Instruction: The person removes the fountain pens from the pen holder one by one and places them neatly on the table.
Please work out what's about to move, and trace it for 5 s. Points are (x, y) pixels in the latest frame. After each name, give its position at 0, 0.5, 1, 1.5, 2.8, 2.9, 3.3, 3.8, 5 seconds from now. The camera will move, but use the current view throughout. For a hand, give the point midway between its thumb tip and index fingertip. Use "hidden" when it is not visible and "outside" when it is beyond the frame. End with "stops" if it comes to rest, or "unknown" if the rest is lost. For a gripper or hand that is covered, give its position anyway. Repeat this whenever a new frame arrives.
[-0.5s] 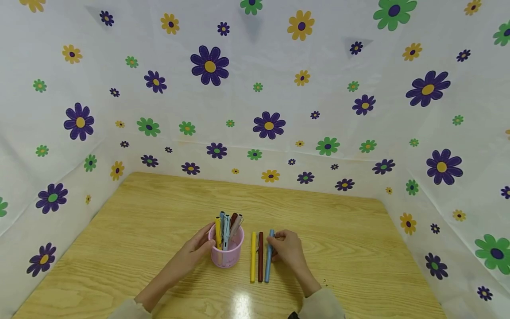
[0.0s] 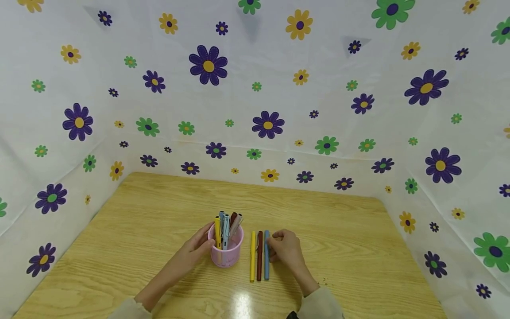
gray fountain pen: (233, 230) (233, 230) (233, 230) (233, 230) (238, 224) (240, 222) (243, 220) (245, 218) (261, 211)
right hand: (270, 236) (272, 232) (263, 224) (244, 220) (247, 211) (249, 210) (252, 209) (256, 207) (274, 200)

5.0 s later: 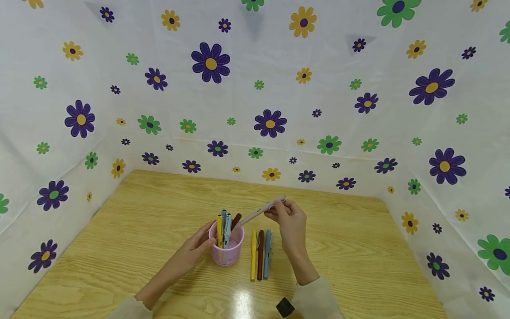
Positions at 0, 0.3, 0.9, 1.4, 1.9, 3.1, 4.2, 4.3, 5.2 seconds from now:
gray fountain pen: (262, 210) (273, 208) (295, 210) (304, 215) (306, 221) (292, 239) (282, 250) (281, 251) (276, 257)
right hand: (276, 199) (285, 199) (306, 199) (314, 202) (314, 206) (297, 219) (286, 229) (285, 229) (279, 233)

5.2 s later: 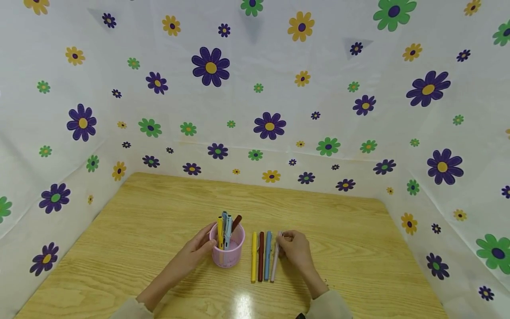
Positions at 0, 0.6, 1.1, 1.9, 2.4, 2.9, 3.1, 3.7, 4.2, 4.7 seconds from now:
dark red fountain pen: (235, 226) (235, 226) (235, 226) (235, 226) (235, 226) (233, 228) (233, 228) (237, 225) (242, 222) (255, 215)
right hand: (279, 234) (279, 235) (280, 230) (260, 221) (244, 219) (236, 218) (235, 218) (243, 216) (253, 210) (267, 204)

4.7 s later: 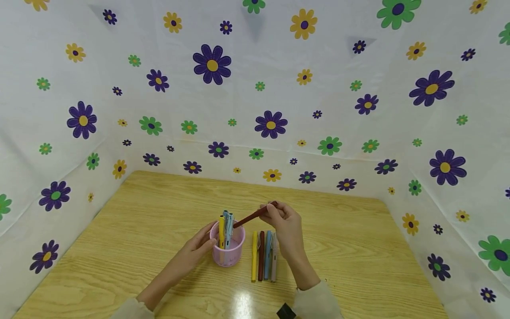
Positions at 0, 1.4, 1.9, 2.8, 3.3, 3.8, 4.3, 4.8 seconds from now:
dark red fountain pen: (256, 214) (301, 218) (308, 226) (301, 241) (295, 249) (290, 254) (286, 256) (284, 257)
right hand: (268, 204) (313, 202) (318, 208) (307, 220) (300, 225) (295, 228) (291, 231) (287, 231)

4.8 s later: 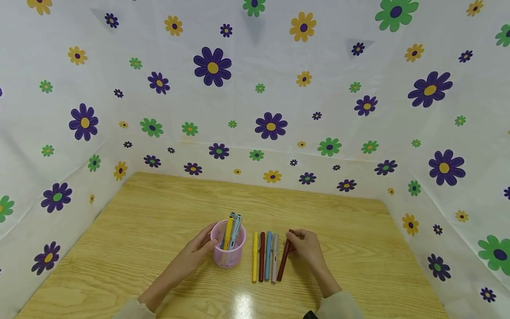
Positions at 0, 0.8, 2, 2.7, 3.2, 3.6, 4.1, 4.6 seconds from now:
right hand: (288, 232) (285, 234) (287, 228) (274, 220) (259, 216) (248, 217) (240, 218) (238, 218)

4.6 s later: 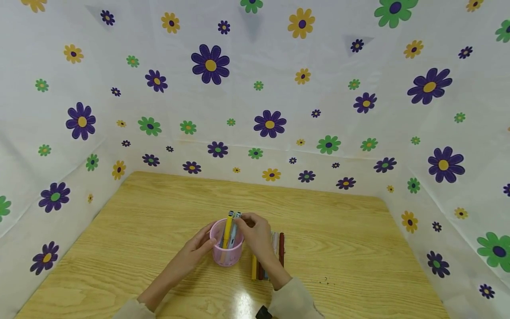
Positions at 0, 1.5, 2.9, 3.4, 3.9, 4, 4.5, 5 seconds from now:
pale blue fountain pen: (233, 232) (281, 209) (306, 228) (303, 235) (300, 241) (300, 242) (298, 247) (295, 252)
right hand: (238, 216) (294, 195) (312, 209) (308, 214) (305, 219) (305, 220) (302, 224) (298, 229)

